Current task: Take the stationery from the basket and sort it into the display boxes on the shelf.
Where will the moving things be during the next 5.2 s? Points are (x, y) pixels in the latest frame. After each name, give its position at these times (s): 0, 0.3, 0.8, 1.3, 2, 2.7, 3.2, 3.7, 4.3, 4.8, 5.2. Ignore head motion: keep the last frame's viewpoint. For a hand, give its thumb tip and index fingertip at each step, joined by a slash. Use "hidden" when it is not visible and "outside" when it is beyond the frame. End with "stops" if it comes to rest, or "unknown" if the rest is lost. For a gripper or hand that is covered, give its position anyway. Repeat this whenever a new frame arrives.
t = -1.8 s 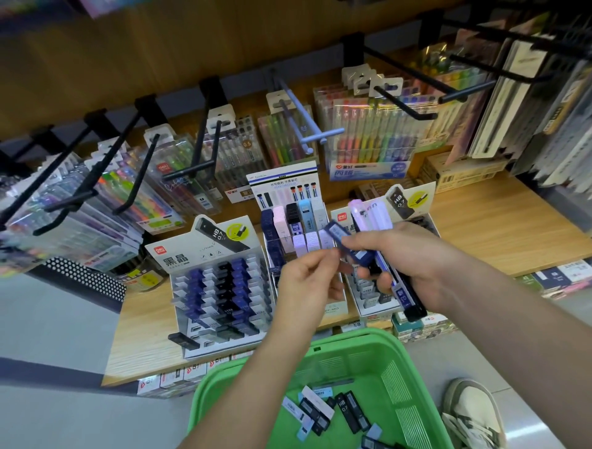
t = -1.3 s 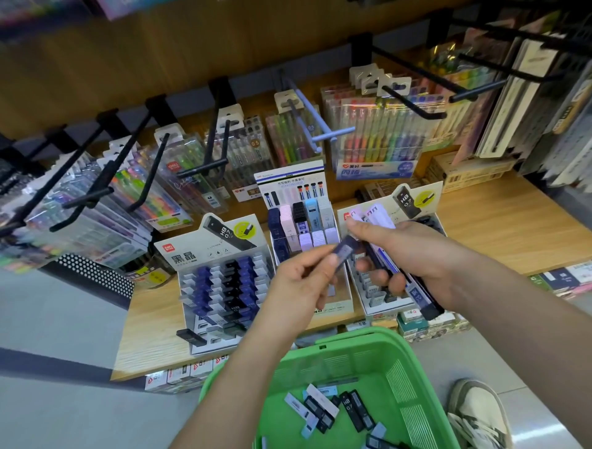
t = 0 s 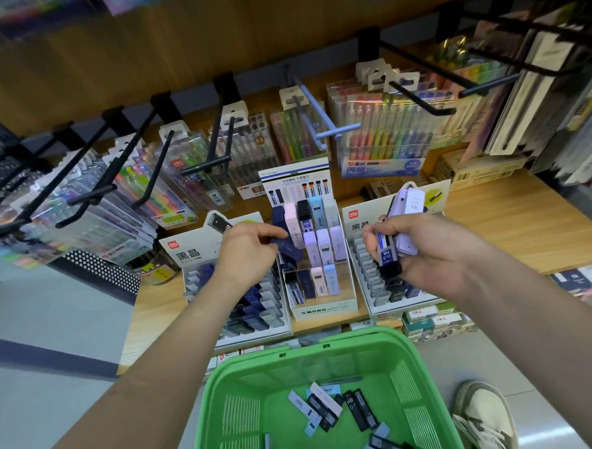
bunch of pastel pencil lead cases: (405, 213) (406, 210) (398, 211) (397, 208) (376, 217) (382, 212) (373, 216) (375, 218) (366, 219) (371, 216) (367, 220)
blue-white striped lead case: (387, 250) (389, 245) (382, 245) (377, 243) (348, 243) (283, 239) (295, 288) (297, 295) (293, 296) hidden hidden
blue-white striped lead case: hidden hidden hidden hidden hidden (366, 230) (360, 240) (351, 234) (327, 231) (295, 295) (299, 294)
pink pencil lead case: hidden hidden hidden hidden hidden hidden hidden (359, 209) (350, 213) (356, 213) (351, 220)
left hand: (273, 240)/(288, 233) (263, 234)/(280, 220) (274, 249)/(285, 242) (271, 245)/(291, 243) (355, 254)/(341, 242) (266, 231)/(271, 221) (291, 273)/(295, 269) (280, 301)/(286, 294) (310, 238)/(313, 230) (291, 281)/(294, 277) (277, 304)/(291, 297)
right hand: (372, 232)/(376, 224) (370, 222)/(368, 221) (363, 222)/(364, 220) (357, 220)/(359, 221) (336, 221)/(334, 222) (358, 222)/(356, 228) (348, 221)/(347, 228) (344, 231)/(347, 225) (340, 236)/(340, 230) (350, 226)/(345, 221) (346, 231)/(344, 228)

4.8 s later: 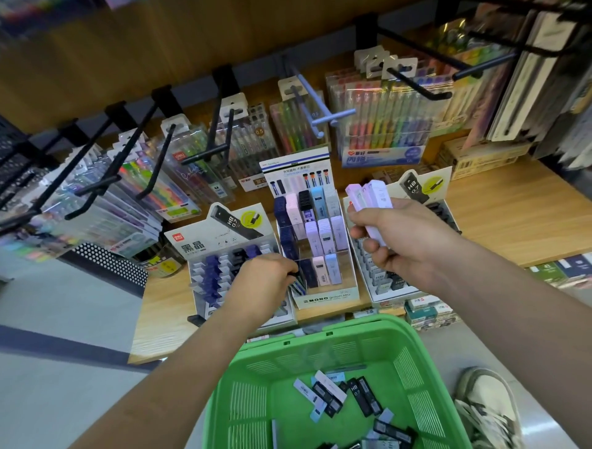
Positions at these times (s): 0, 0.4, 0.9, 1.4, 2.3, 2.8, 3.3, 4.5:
bunch of pastel pencil lead cases: (371, 204) (366, 208) (353, 225) (360, 221) (382, 206) (382, 205) (371, 214) (379, 192)
pink pencil lead case: (356, 201) (350, 208) (328, 237) (318, 237) (300, 244) (303, 241) hidden hidden
pink pencil lead case: hidden hidden hidden hidden (377, 200) (377, 198) (361, 207) (294, 237)
pale grey pencil lead case: hidden hidden hidden (343, 217) (368, 203) (367, 209) (346, 217) (352, 194)
lavender pencil lead case: hidden hidden hidden hidden (392, 198) (392, 198) (380, 213) (389, 192)
left hand: (293, 271)/(296, 266) (280, 293)/(294, 286) (313, 227)/(320, 197) (297, 234)/(302, 219) (295, 229)/(293, 229) (300, 230)/(301, 225) (316, 202)/(325, 190) (296, 230)/(284, 222)
right hand: (350, 214)/(345, 209) (346, 219)/(344, 216) (322, 231)/(316, 235) (325, 234)/(325, 239) (358, 216)/(361, 208) (355, 206)/(353, 208) (339, 227)/(337, 215) (356, 198)/(363, 207)

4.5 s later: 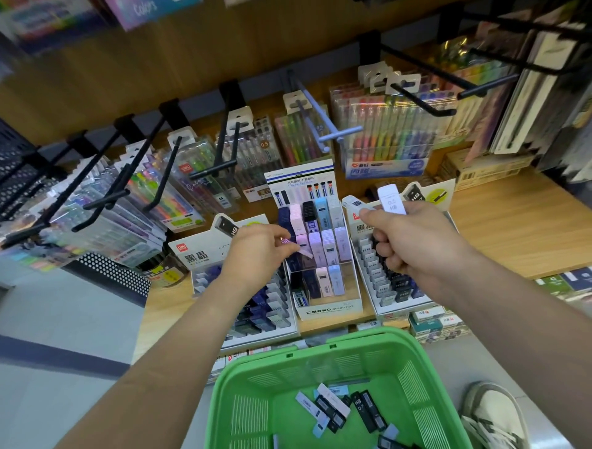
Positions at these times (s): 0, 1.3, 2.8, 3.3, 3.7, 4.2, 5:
bunch of pastel pencil lead cases: (384, 206) (361, 240) hidden hidden hidden hidden hidden
pale grey pencil lead case: (357, 207) (326, 239) (334, 213) stops
lavender pencil lead case: (393, 206) (370, 248) (392, 226) (374, 225) (330, 233) (328, 274) (349, 280)
left hand: (300, 241)/(288, 233) (315, 243)/(319, 221) (327, 207)/(329, 200) (341, 211)/(358, 189) (300, 217)/(305, 212) (318, 272)/(323, 264) (344, 268)/(344, 254)
right hand: (360, 210)/(367, 220) (335, 249)/(331, 250) (382, 217)/(376, 210) (371, 217)/(364, 216) (364, 223)/(358, 237) (381, 244)/(371, 255) (394, 267)/(385, 277)

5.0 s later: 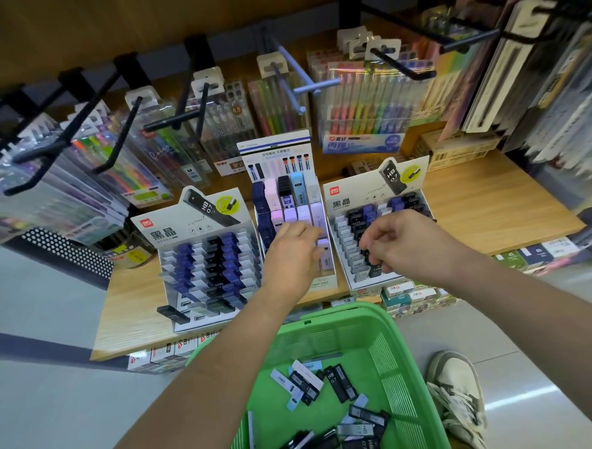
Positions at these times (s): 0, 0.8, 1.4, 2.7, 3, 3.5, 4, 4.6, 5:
bunch of dark and blue lead cases: hidden outside outside (331, 443) (309, 448) (277, 397) (311, 258) (345, 215) (349, 207)
blue-white striped lead case: hidden hidden hidden (309, 402) (283, 376) (229, 326) (237, 265) (270, 273) (276, 273)
lavender pencil lead case: hidden hidden hidden hidden (312, 404) (309, 343) (326, 269) (340, 235) (338, 232)
left hand: (319, 244)/(320, 230) (235, 401)/(245, 395) outside/(308, 420) (313, 408)/(324, 407) (287, 372)/(293, 371) (242, 324)/(232, 265) (227, 276)/(227, 258) (262, 262)/(270, 252) (262, 270)/(274, 256)
right hand: (369, 240)/(360, 249) (309, 400)/(308, 374) outside/(338, 394) (308, 403)/(309, 404) (289, 380)/(284, 375) (258, 316)/(254, 304) (288, 244)/(286, 226) (311, 209)/(311, 200) (311, 203)/(310, 194)

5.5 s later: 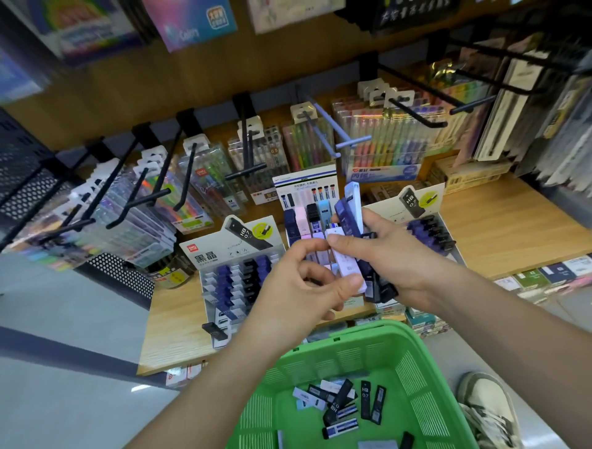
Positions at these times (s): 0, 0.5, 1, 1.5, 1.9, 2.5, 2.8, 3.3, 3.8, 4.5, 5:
bunch of dark and blue lead cases: (363, 241) (363, 242) (369, 258) (395, 237) (407, 233) (406, 232) (388, 243) (373, 254) (390, 245) (387, 243) (378, 251)
lavender pencil lead case: (346, 260) (298, 246) (315, 261) (308, 260) (340, 272) (351, 274) stops
blue-white striped lead case: hidden hidden hidden hidden hidden hidden (365, 239) (336, 263) (295, 276) (307, 292) (306, 289)
blue-white striped lead case: hidden hidden hidden hidden hidden hidden hidden hidden hidden (365, 233) (327, 261)
left hand: (363, 276)/(341, 248) (283, 259)/(297, 245) (303, 270)/(304, 249) (289, 249)/(295, 247) (333, 268)/(330, 263) (331, 272)/(339, 266) (349, 231)/(358, 226) (328, 260)/(311, 243) (288, 271)/(299, 268) (302, 283)/(307, 273) (311, 250)/(315, 238)
right hand: (324, 235)/(322, 219) (332, 228)/(334, 227) (336, 261)/(338, 249) (364, 231)/(368, 225) (377, 226)/(381, 220) (375, 223)/(382, 219) (356, 233)/(353, 229) (341, 247)/(333, 241) (361, 241)/(364, 239) (360, 237)/(363, 233) (350, 253)/(359, 246)

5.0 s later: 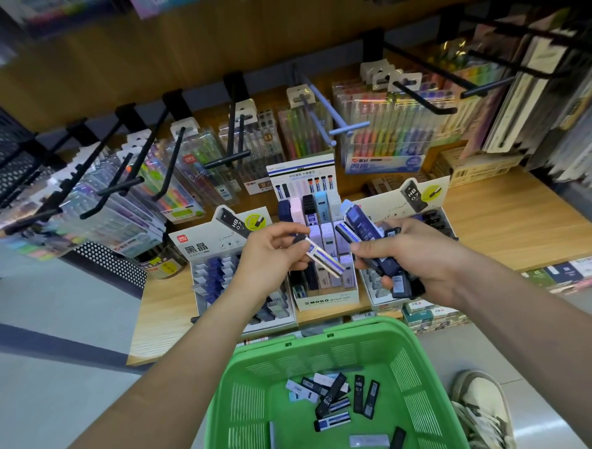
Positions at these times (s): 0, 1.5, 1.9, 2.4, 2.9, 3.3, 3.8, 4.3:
bunch of dark and blue lead cases: (375, 248) (391, 228) (398, 220) (396, 220) (409, 217) (416, 213) (412, 214) (407, 215)
lavender pencil lead case: (348, 271) (348, 271) (348, 271) (348, 271) (347, 270) (341, 232) (345, 240) (343, 240)
blue-white striped lead case: (321, 256) (311, 277) hidden hidden hidden hidden hidden hidden
left hand: (305, 244)/(309, 231) (320, 262)/(320, 258) (319, 265)/(322, 259) (328, 264)/(332, 252) (350, 266)/(352, 255) (335, 227)/(334, 220) (337, 224)/(341, 216) (342, 229)/(346, 225)
right hand: (345, 250)/(355, 243) (366, 229)/(373, 225) (374, 223)/(379, 219) (369, 227)/(375, 222) (384, 222)/(384, 218) (391, 218)/(391, 215) (387, 220)/(388, 215) (379, 219)/(382, 206)

